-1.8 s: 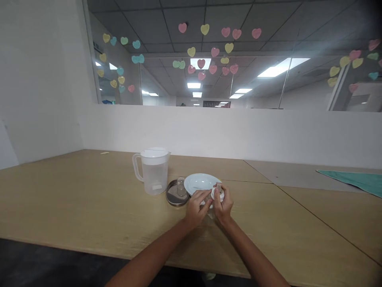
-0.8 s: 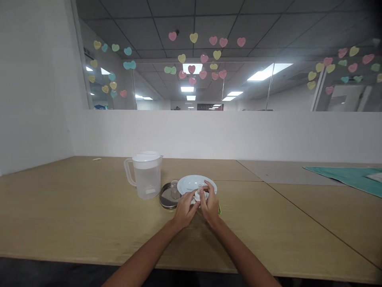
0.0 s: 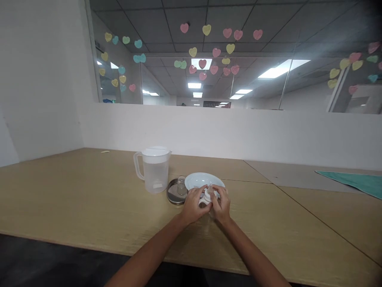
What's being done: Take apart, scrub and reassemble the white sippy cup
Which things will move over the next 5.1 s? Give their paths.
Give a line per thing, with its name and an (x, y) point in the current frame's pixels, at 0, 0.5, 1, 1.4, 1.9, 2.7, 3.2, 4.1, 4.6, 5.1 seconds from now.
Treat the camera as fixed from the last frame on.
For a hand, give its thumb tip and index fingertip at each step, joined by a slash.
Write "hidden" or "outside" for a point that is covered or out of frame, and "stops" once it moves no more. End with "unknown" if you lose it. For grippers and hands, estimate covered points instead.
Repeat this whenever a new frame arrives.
clear dome cap: (181, 186) (181, 186) (181, 186) (181, 186) (181, 186) (181, 186) (182, 186) (182, 187) (201, 186) (209, 190)
thin weighted straw: hidden hidden (215, 210) (213, 211) (212, 211) (210, 211) (208, 211) (207, 211) (206, 212) hidden
left hand: (210, 204)/(209, 185) (215, 209)/(212, 190) (213, 209)/(209, 193) (214, 209)/(212, 190) (211, 206)/(208, 188) (210, 211)/(207, 184) (195, 190)/(192, 175) (184, 189)/(181, 182) (201, 190)/(195, 177) (209, 196)/(209, 183)
right hand: (212, 193)/(210, 188) (219, 192)/(210, 189) (225, 188)/(221, 186) (218, 193)/(215, 185) (228, 191)/(225, 187) (206, 195)/(207, 189) (208, 198)/(208, 188) (206, 197)/(208, 191) (205, 198)/(211, 184) (205, 199)/(213, 181)

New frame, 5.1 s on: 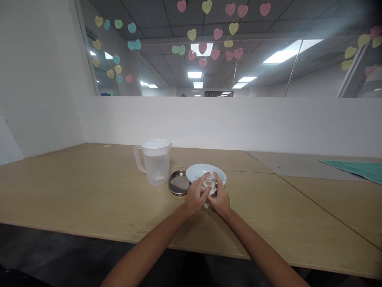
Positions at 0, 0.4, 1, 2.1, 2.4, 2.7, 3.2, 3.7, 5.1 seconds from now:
white screw collar ring: (209, 188) (209, 188) (210, 188) (210, 188) (209, 188) (209, 187) (209, 188) (210, 187) (232, 169)
translucent silicone spout: (210, 182) (210, 181) (211, 181) (209, 182) (209, 182) (209, 182) (209, 182) (210, 180) (239, 172)
clear dome cap: (209, 182) (209, 182) (211, 181) (221, 176) (211, 176) (199, 174) stops
left hand: (210, 188)/(210, 175) (210, 188)/(209, 175) (214, 199)/(205, 173) (217, 202)/(209, 175) (216, 201)/(209, 175) (217, 202)/(209, 175) (215, 202)/(207, 174) (218, 203)/(204, 172) (219, 203)/(207, 173)
right hand: (206, 190)/(213, 173) (205, 190)/(213, 174) (210, 188)/(213, 174) (220, 180)/(221, 170) (217, 184)/(211, 176) (214, 180)/(210, 178) (209, 187)/(209, 182) (217, 184)/(213, 172) (231, 173)/(233, 168)

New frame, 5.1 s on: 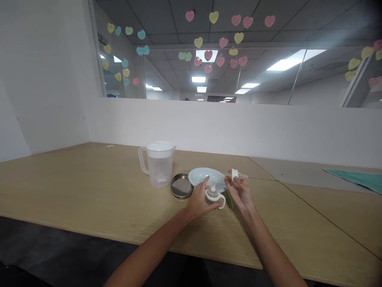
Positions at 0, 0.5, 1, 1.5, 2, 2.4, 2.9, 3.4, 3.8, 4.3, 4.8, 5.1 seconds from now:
white screw collar ring: (235, 174) (238, 176) (236, 177) (232, 177) (231, 179) (224, 181) (216, 191) (237, 178) (222, 185) (208, 184) stops
translucent silicone spout: (242, 177) (244, 180) (243, 181) (239, 178) (231, 180) (225, 182) (211, 195) (182, 167) (190, 177) (201, 182) stops
translucent pitcher with white lid: (160, 164) (160, 164) (160, 164) (160, 164) (160, 164) (160, 164) (160, 164) (160, 164) (160, 164) (160, 163) (162, 160) (171, 157)
left hand: (221, 207)/(209, 177) (221, 208)/(210, 178) (221, 207)/(212, 179) (221, 207)/(213, 181) (221, 206)/(213, 181) (223, 209)/(213, 181) (212, 198)/(213, 191) (183, 167)/(184, 170) (196, 179)/(193, 173) (168, 168)/(149, 166) (171, 170)/(150, 166) (174, 171)/(158, 161)
right hand: (235, 178)/(236, 173) (235, 177)/(236, 176) (234, 178)/(237, 178) (230, 179)/(235, 175) (226, 181)/(231, 175) (221, 182)/(224, 176) (213, 198)/(214, 190) (228, 182)/(237, 175) (218, 183)/(224, 180) (226, 180)/(222, 179) stops

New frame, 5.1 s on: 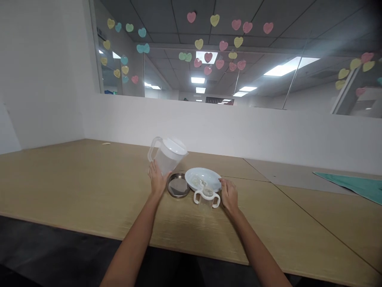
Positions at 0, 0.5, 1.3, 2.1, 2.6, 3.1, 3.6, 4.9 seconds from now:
translucent pitcher with white lid: (168, 157) (178, 162) (174, 156) (157, 162) stops
green bottle brush with yellow sponge head: hidden hidden hidden (223, 193) (224, 185) (225, 187) stops
left hand: (171, 171)/(155, 160) (175, 175)/(167, 161) (174, 172)/(158, 159) (165, 171)/(145, 167) (196, 177)/(197, 179) (200, 183)/(195, 189) stops
right hand: (224, 182)/(218, 181) (223, 181)/(218, 181) (225, 180)/(219, 181) (215, 194)/(221, 194) (228, 194)/(227, 190) stops

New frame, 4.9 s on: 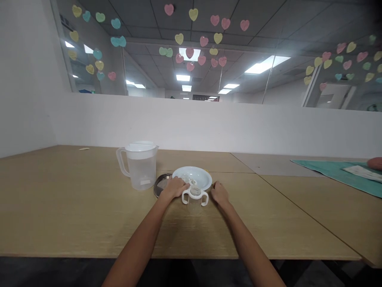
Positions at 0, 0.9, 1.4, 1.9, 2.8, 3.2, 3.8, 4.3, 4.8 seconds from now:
left hand: (190, 184)/(184, 190) (192, 183)/(186, 186) (184, 176)/(184, 178) (181, 178)/(184, 177) (182, 175)/(184, 177) (181, 174)/(182, 175) (181, 173)/(182, 171) (191, 179)/(192, 178) (185, 184)/(188, 178)

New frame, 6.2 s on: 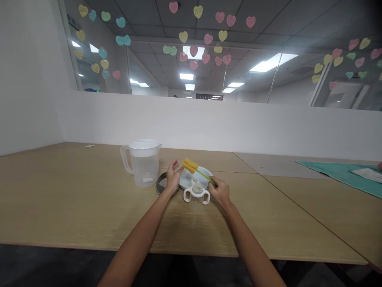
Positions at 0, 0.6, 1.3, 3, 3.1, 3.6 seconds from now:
green bottle brush with yellow sponge head: (201, 172) (203, 175) (204, 173) (208, 170) (207, 170) (208, 168)
thin weighted straw: (180, 167) (185, 161) hidden hidden hidden hidden
left hand: (183, 168)/(179, 160) (182, 166)/(177, 158) (186, 176)/(189, 174) (194, 173)/(195, 174) (195, 174)/(196, 175) (194, 180)/(197, 167)
right hand: (211, 183)/(208, 179) (212, 182)/(209, 179) (214, 181)/(212, 178) (215, 180)/(214, 178) stops

